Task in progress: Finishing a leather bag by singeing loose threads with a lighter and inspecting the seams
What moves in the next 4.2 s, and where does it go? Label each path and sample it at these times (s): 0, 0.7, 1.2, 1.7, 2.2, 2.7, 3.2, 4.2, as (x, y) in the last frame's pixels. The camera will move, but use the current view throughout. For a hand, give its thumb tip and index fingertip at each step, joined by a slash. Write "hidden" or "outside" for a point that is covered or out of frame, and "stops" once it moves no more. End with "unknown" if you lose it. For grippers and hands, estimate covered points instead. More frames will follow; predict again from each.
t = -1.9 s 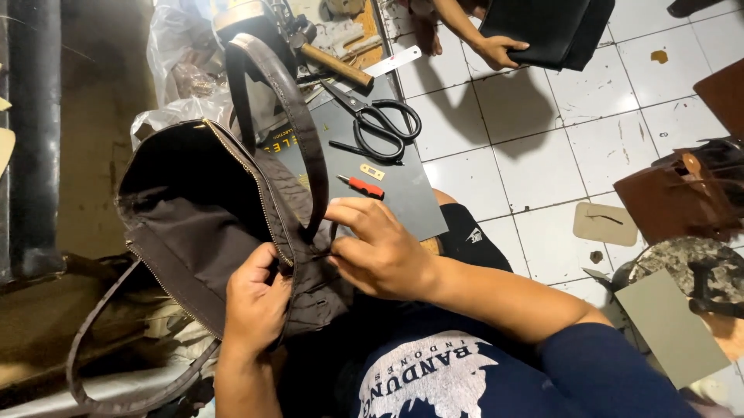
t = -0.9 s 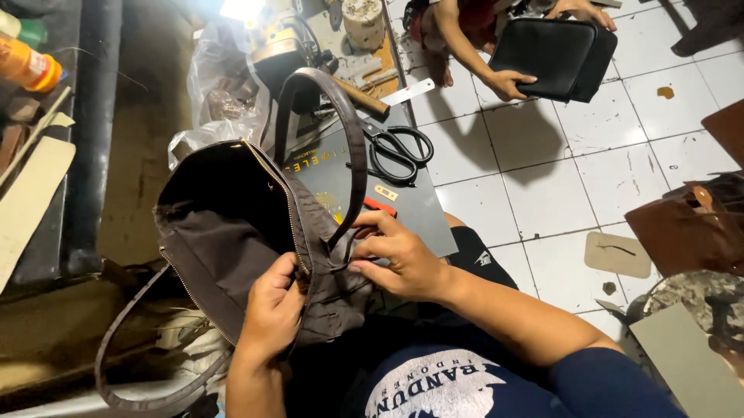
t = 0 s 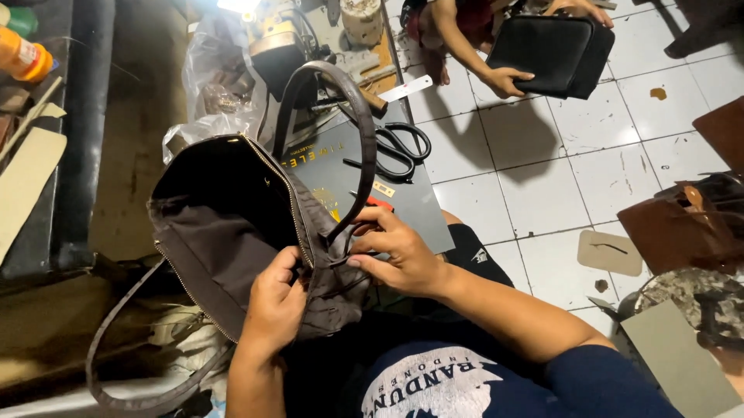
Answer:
left hand: (309, 278)/(320, 257) (311, 280)/(322, 258) (315, 283)/(322, 258) (310, 284)/(321, 258) (321, 301)/(313, 261) (329, 300)/(323, 262) (325, 284)/(321, 260) (309, 280)/(315, 264)
right hand: (353, 264)/(352, 257) (354, 265)/(355, 257) (352, 267)/(357, 262) (350, 270)/(357, 266) (359, 272)/(362, 257) (360, 263)/(358, 259) (353, 248)/(355, 239) (347, 251)/(346, 244)

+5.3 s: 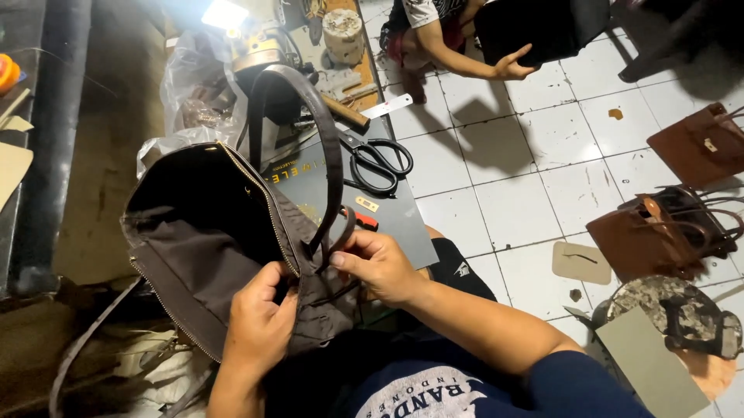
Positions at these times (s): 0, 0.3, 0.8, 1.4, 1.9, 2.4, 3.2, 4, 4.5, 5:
dark brown zippered handbag: (230, 250) (232, 251) (239, 256) (238, 247) (235, 253) (236, 257) (230, 240) (227, 243) (227, 235) (234, 236)
left hand: (298, 291)/(304, 275) (299, 291)/(305, 273) (296, 295)/(304, 271) (311, 294)/(306, 265) (300, 297)/(303, 269) (301, 297)/(300, 273) (304, 280)/(301, 268) (292, 309)/(283, 299) (288, 306)/(294, 276) (304, 300)/(304, 284)
right hand: (337, 260)/(336, 259) (334, 254)/(333, 255) (339, 269)/(333, 263) (336, 259)/(335, 255) (333, 264)/(328, 258) (332, 270)/(325, 259) (333, 253)/(329, 239) (331, 248)/(329, 241) (333, 244)/(326, 239) (329, 241)/(334, 235)

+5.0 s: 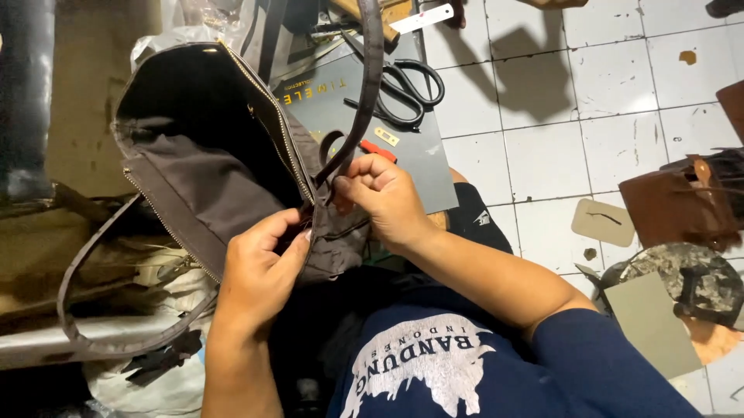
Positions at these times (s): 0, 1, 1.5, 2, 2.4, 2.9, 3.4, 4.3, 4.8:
dark brown zippered handbag: (236, 165) (231, 177) (235, 182) (224, 179) (223, 169) (231, 169) (235, 167) (232, 166) (227, 170)
left hand: (307, 239)/(309, 223) (303, 234)/(308, 231) (303, 233)/(306, 228) (299, 221)/(304, 227) (306, 218)/(308, 223) (310, 218)/(313, 221) (310, 231)/(317, 223) (306, 233)/(315, 222) (332, 276)/(314, 230)
right hand: (338, 180)/(344, 174) (327, 205)/(329, 192) (340, 213)/(332, 200) (335, 205)/(332, 192) (336, 216)/(334, 199) (341, 202)/(335, 186) (344, 190)/(338, 183) (331, 198)/(335, 190) (333, 184)/(334, 181)

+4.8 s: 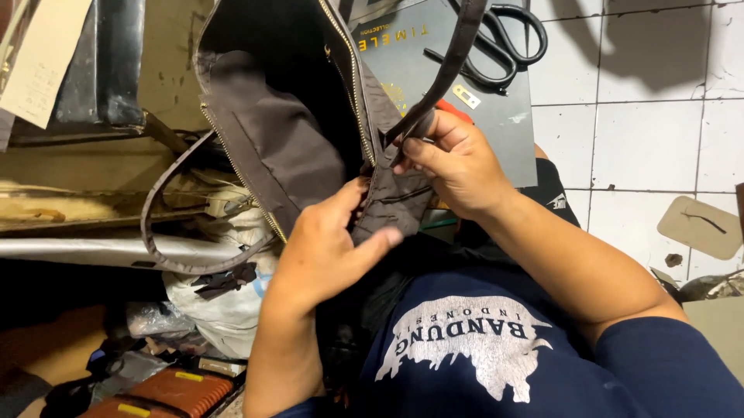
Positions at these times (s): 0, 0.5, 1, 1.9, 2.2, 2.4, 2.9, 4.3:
left hand: (393, 239)/(381, 188) (390, 225)/(381, 184) (389, 225)/(384, 179) (391, 221)/(391, 195) (386, 225)/(388, 195) (393, 224)/(392, 200) (397, 212)/(394, 187) (394, 219)/(384, 188)
right hand: (408, 142)/(409, 139) (413, 130)/(413, 132) (413, 117)/(413, 125) (403, 136)/(399, 138) (408, 141)/(399, 142) (404, 148)/(394, 141) (419, 150)/(432, 137) (422, 143)/(414, 144)

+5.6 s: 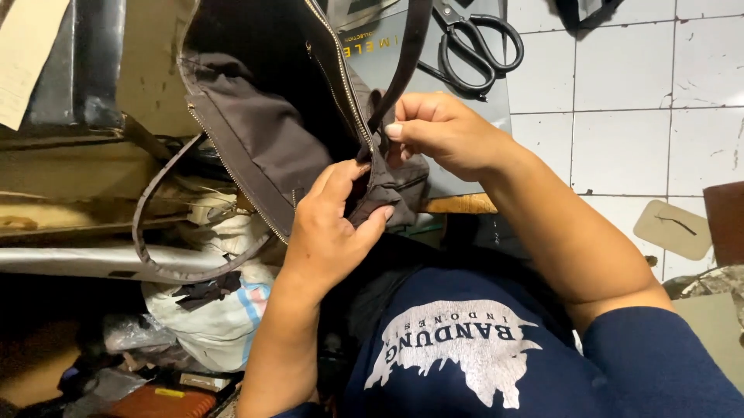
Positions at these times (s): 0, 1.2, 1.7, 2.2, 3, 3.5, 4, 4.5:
dark brown zippered handbag: (296, 110) (292, 108) (303, 97) (303, 101) (301, 99) (305, 96) stops
left hand: (389, 211)/(373, 163) (392, 199)/(375, 166) (395, 196)/(383, 165) (399, 195)/(387, 164) (395, 194)/(392, 159) (399, 192)/(382, 167) (396, 203)/(405, 181) (400, 188)/(418, 178)
right hand: (394, 132)/(394, 139) (407, 195)/(407, 189) (403, 188)/(410, 186) (403, 187)/(412, 185) (411, 186)/(429, 199) (413, 181)/(427, 195) (411, 194)/(420, 192) (408, 186)/(429, 199)

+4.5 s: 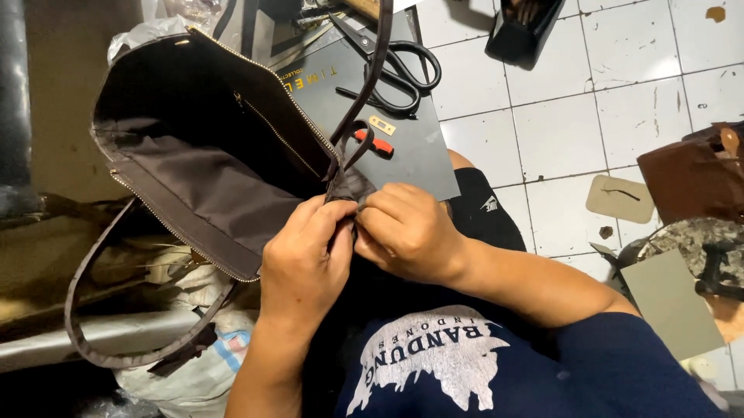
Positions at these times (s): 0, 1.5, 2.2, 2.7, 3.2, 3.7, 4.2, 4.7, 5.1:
left hand: (343, 220)/(356, 208) (339, 217)/(358, 185) (356, 217)/(362, 181) (352, 210)/(358, 185) (348, 205)/(357, 183) (350, 208)/(353, 182) (343, 213)/(350, 180) (347, 220)/(349, 180) (349, 232)/(333, 197)
right hand: (345, 220)/(370, 227) (347, 214)/(355, 219) (354, 206)/(372, 218) (355, 205)/(375, 221) (359, 205)/(368, 217) (356, 210)/(373, 222) (353, 216)/(362, 212) (345, 225)/(369, 232) (363, 224)/(361, 210)

